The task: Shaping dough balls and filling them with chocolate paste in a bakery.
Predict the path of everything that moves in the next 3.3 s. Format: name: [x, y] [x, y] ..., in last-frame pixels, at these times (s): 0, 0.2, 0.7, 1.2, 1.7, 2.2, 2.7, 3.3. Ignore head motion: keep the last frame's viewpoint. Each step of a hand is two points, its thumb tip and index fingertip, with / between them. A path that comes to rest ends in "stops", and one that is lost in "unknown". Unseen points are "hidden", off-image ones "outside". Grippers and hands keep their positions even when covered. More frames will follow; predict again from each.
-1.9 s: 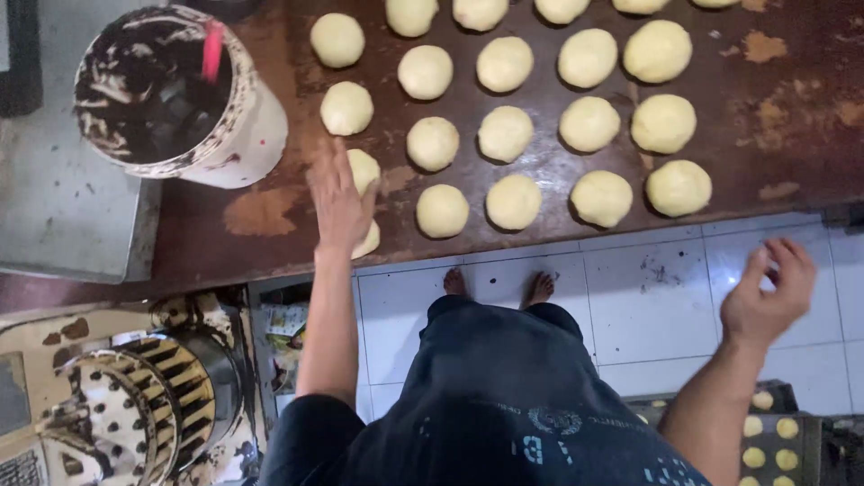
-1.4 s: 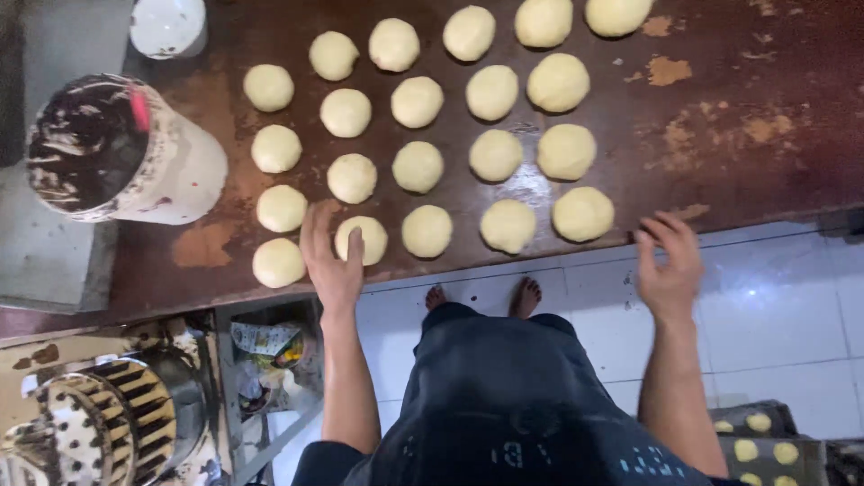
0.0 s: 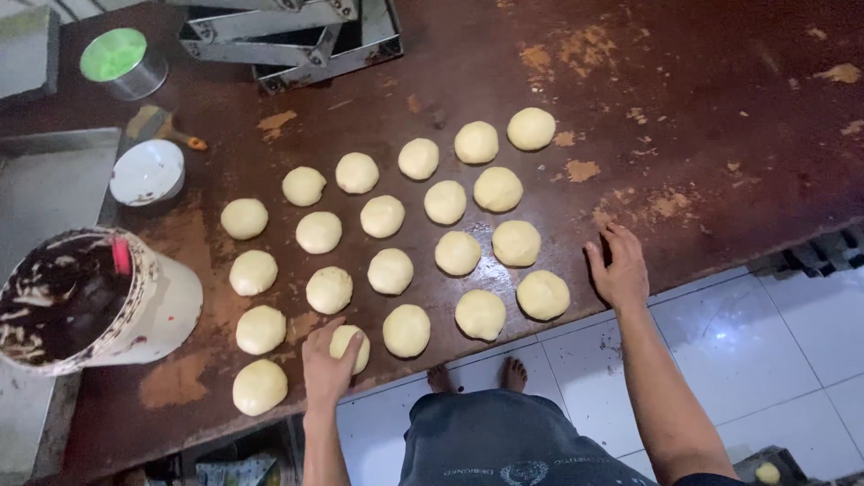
left hand: [358, 336]/[341, 320] [355, 337]/[332, 331] [357, 346]/[301, 342] [352, 347]/[319, 331] [343, 317]/[302, 302] [458, 281]/[426, 254] [498, 312]/[482, 293] [358, 311]/[330, 299]
right hand: [590, 245]/[606, 230] [591, 244]/[604, 229] [591, 248]/[601, 232] [588, 249]/[599, 234] [586, 261]/[597, 248] [615, 276]/[621, 252] [676, 248]/[680, 226] [624, 239]/[631, 224]

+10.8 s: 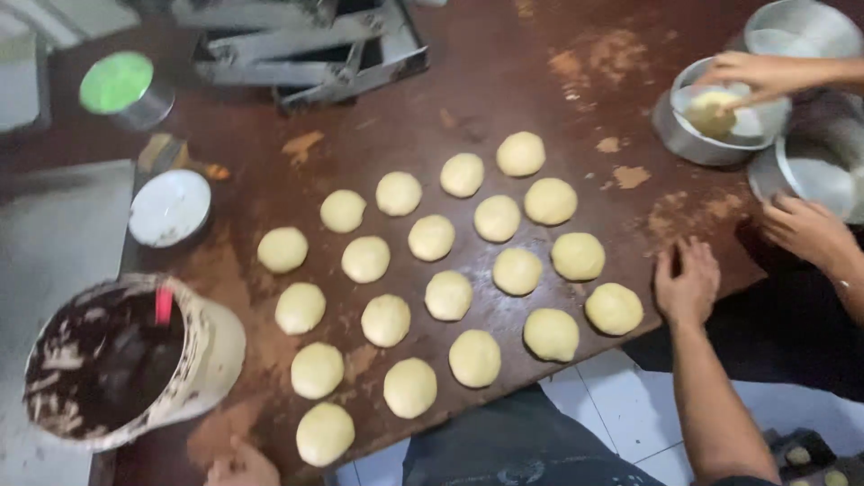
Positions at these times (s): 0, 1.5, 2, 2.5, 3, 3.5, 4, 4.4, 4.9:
right hand: [663, 254]/[680, 239] [657, 253]/[675, 237] [655, 263]/[666, 249] [669, 300]/[696, 299] [670, 297]/[681, 299] [685, 313]/[673, 308] [682, 314]/[692, 300] [692, 312]/[700, 299] [693, 303]/[705, 287]

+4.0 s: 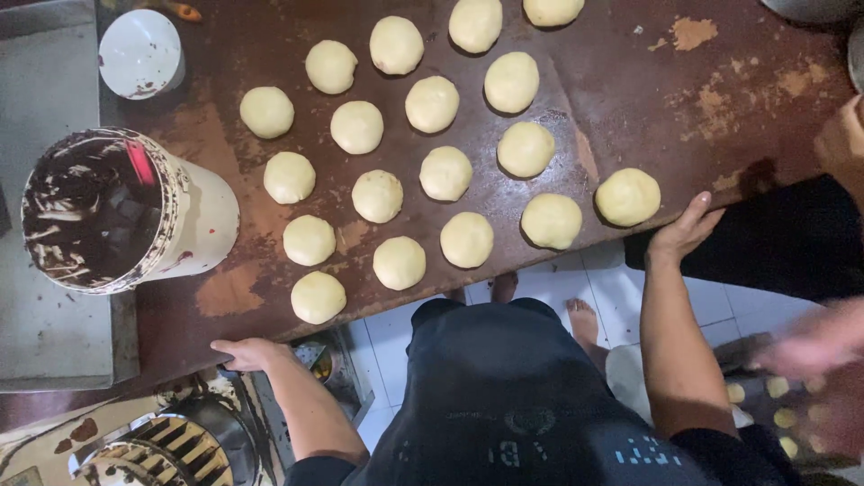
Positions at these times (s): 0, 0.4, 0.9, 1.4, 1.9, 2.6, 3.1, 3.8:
pale yellow dough ball: [317, 297] [317, 297] [317, 297] [317, 297] [317, 297] [317, 297] [311, 272] [308, 274]
left hand: [210, 342]/[222, 358] [193, 337]/[190, 380] [193, 338]/[188, 383] [194, 336]/[189, 384] [194, 335]/[190, 381] [207, 325]/[199, 373] [336, 277]/[284, 249] [340, 282]/[294, 248]
right hand: [707, 196]/[723, 183] [719, 193]/[732, 182] [724, 183]/[743, 167] [725, 180]/[735, 166] [719, 177]/[722, 166] [707, 175]/[718, 172] [602, 201]/[636, 168] [507, 210]/[535, 167]

